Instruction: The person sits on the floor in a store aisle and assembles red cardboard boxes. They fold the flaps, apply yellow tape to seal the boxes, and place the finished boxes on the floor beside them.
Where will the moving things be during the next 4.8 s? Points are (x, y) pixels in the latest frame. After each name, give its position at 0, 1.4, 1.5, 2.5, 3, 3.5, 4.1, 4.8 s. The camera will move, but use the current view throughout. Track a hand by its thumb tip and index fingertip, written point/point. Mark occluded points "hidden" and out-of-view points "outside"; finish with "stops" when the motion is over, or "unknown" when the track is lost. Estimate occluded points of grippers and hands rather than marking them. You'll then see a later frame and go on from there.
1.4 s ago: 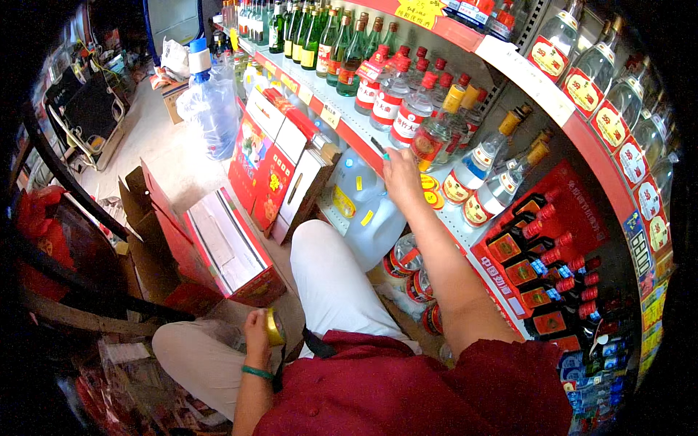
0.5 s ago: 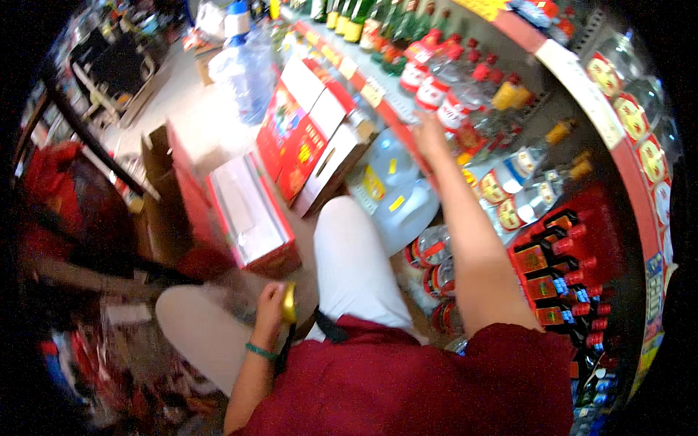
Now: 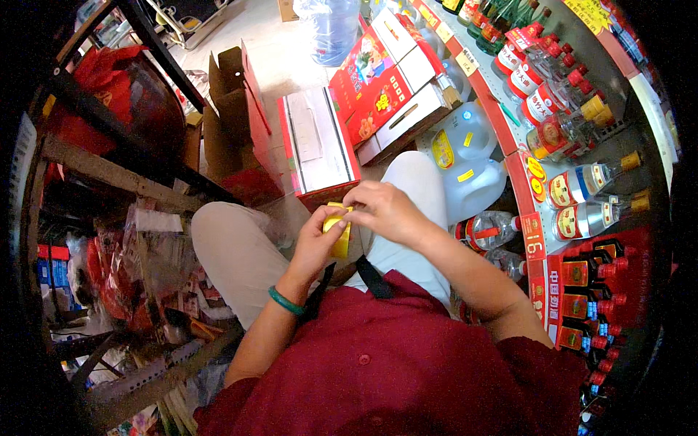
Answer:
yellow tape roll: (337, 230) (339, 248) stops
left hand: (345, 221)/(345, 212) (344, 236)/(342, 227) (344, 236)/(342, 229) (336, 232)/(337, 236) stops
right hand: (351, 214)/(354, 206) (352, 224)/(356, 221) (351, 224)/(355, 221) (346, 219)/(348, 214) (347, 218)/(350, 216) (347, 215)/(344, 215) (345, 214)/(345, 212) (358, 182)/(363, 180)

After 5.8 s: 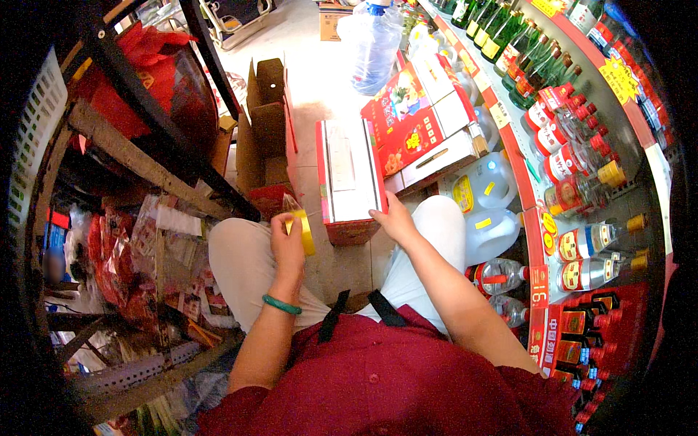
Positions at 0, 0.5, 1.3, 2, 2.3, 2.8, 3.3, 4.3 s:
yellow tape roll: (303, 232) (302, 228) (281, 242) (298, 226) (300, 225) (282, 217) (324, 215) (241, 142)
red cardboard gift box: (351, 178) (343, 180) (321, 188) (324, 185) (326, 178) (350, 156) (422, 103) (320, 137)
left hand: (297, 219)/(294, 218) (311, 209)/(294, 211) (283, 220)/(271, 224) (305, 219)/(291, 218) (310, 215)/(294, 215) (286, 190)/(276, 191) (312, 197)/(309, 195) (228, 126)/(228, 126)
right hand: (372, 211)/(382, 192) (372, 205)/(373, 202) (353, 231)/(352, 243) (363, 239)/(355, 239) (373, 231)/(369, 231) (433, 172)/(425, 164) (458, 49)/(452, 53) (307, 179)/(307, 162)

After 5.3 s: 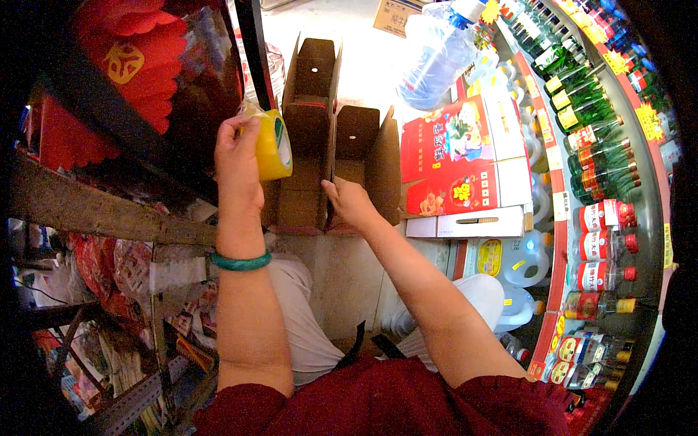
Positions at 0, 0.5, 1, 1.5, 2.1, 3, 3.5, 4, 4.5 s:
yellow tape roll: (272, 145) (274, 145) (271, 144) (277, 143) (272, 141) (263, 137) (278, 138) (292, 139) (303, 137)
red cardboard gift box: (363, 166) (365, 165) (390, 170) (385, 185) (386, 170) (432, 151) (460, 133) (426, 88) (414, 91)
red cardboard gift box: (302, 169) (303, 167) (324, 173) (319, 197) (319, 184) (359, 159) (388, 125) (368, 90) (364, 91)
left hand: (253, 120)/(252, 117) (254, 119)/(253, 117) (253, 117)/(252, 115) (258, 114)/(256, 113) (252, 117)/(251, 115) (245, 112)/(243, 112) (262, 115)/(259, 113) (281, 118)/(277, 117) (292, 119)/(290, 118)
right hand: (323, 185)/(331, 189) (320, 190)/(332, 194) (356, 200)/(364, 203) (348, 227)/(357, 228) (351, 211)/(359, 212) (405, 179)/(410, 181) (430, 138)/(432, 142) (401, 95)/(408, 98) (385, 89)/(394, 95)

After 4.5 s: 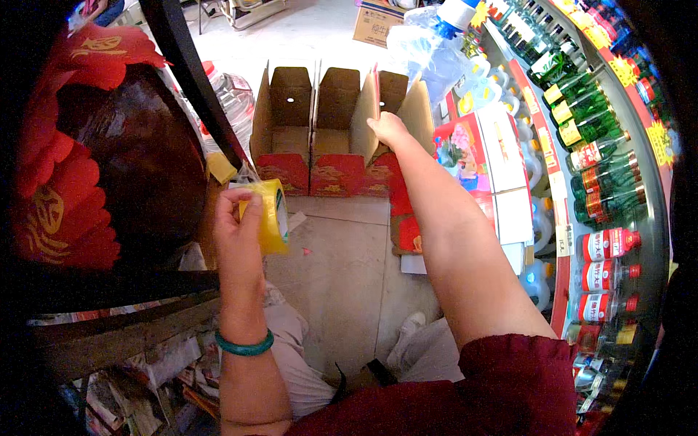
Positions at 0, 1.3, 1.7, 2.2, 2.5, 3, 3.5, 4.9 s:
red cardboard gift box: (400, 125) (400, 145) stops
red cardboard gift box: (342, 131) (355, 150) stops
red cardboard gift box: (474, 169) (473, 196) (478, 200) (477, 199) (471, 199) (468, 203) (466, 205) (458, 214)
right hand: (368, 119)/(378, 123) (485, 233)/(486, 233) (516, 227)/(533, 218) (517, 225)/(527, 217) (509, 217)/(513, 213) (508, 213)/(498, 211) (490, 206)/(480, 206) (490, 205)/(487, 197)

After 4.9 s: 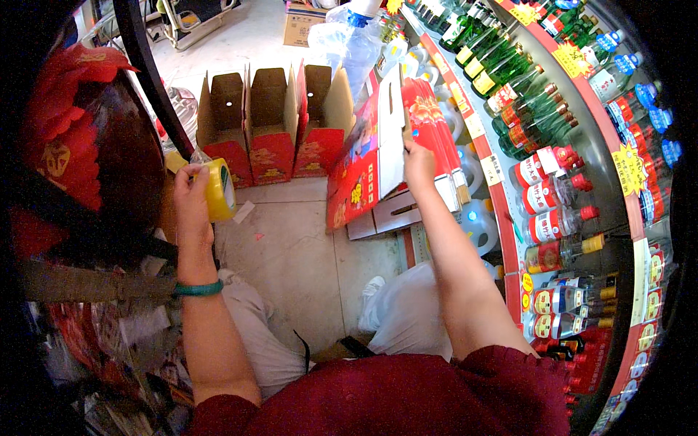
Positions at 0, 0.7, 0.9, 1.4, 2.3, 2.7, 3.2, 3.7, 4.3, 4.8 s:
yellow tape roll: (219, 190) (282, 234) (309, 252) (347, 248) (287, 337) (282, 337) (237, 266) (244, 217) (250, 267) (245, 262)
red cardboard gift box: (369, 158) (362, 251) (367, 253) (368, 255) (341, 280) (324, 277) (325, 262) (321, 272) (310, 270) (310, 278)
left hand: (204, 168)/(203, 167) (295, 211)/(283, 210) (330, 227)/(312, 227) (368, 252)/(339, 240) (307, 340)/(288, 332) (299, 327)/(271, 321) (246, 230)/(219, 232) (259, 221)/(231, 207) (275, 266)/(240, 259) (271, 254)/(229, 254)
right hand: (404, 151)/(401, 145) (391, 289)/(394, 265) (379, 291)/(386, 268) (359, 305)/(364, 287) (389, 264)/(394, 236) (374, 278)/(376, 263) (361, 289)/(365, 281) (374, 299)/(376, 292) (344, 252)/(350, 242) (353, 294)/(372, 258)

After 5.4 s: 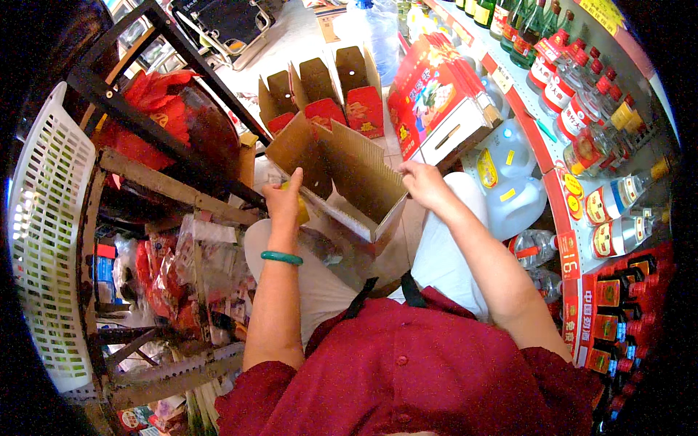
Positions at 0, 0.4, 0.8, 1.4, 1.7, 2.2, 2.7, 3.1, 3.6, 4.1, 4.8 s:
yellow tape roll: (298, 205) (298, 211) (296, 214) (271, 179) (281, 184) (312, 188) (314, 185) (282, 202) (301, 202) (310, 194) (317, 193)
red cardboard gift box: (340, 183) (335, 185) (340, 184) (361, 187) (369, 190) (374, 195) (375, 191) (376, 193) (375, 196) (378, 198) (374, 205)
left hand: (298, 171)/(284, 186) (298, 174)/(280, 187) (287, 178)/(276, 193) (288, 168)/(268, 172) (297, 173)/(277, 179) (333, 186)/(305, 183) (335, 198)/(313, 187) (340, 211)/(313, 185) (324, 201)/(302, 188) (328, 203)/(307, 188) (331, 202)/(311, 183)
right hand: (406, 177)/(399, 171) (391, 166)/(396, 154) (369, 217)/(370, 209) (411, 204)/(412, 197) (426, 187)/(426, 176) (413, 219)/(399, 195) (410, 215)/(396, 200) (379, 202)/(358, 194) (385, 215)/(364, 202) (379, 195)/(373, 166) (379, 237)/(382, 206)

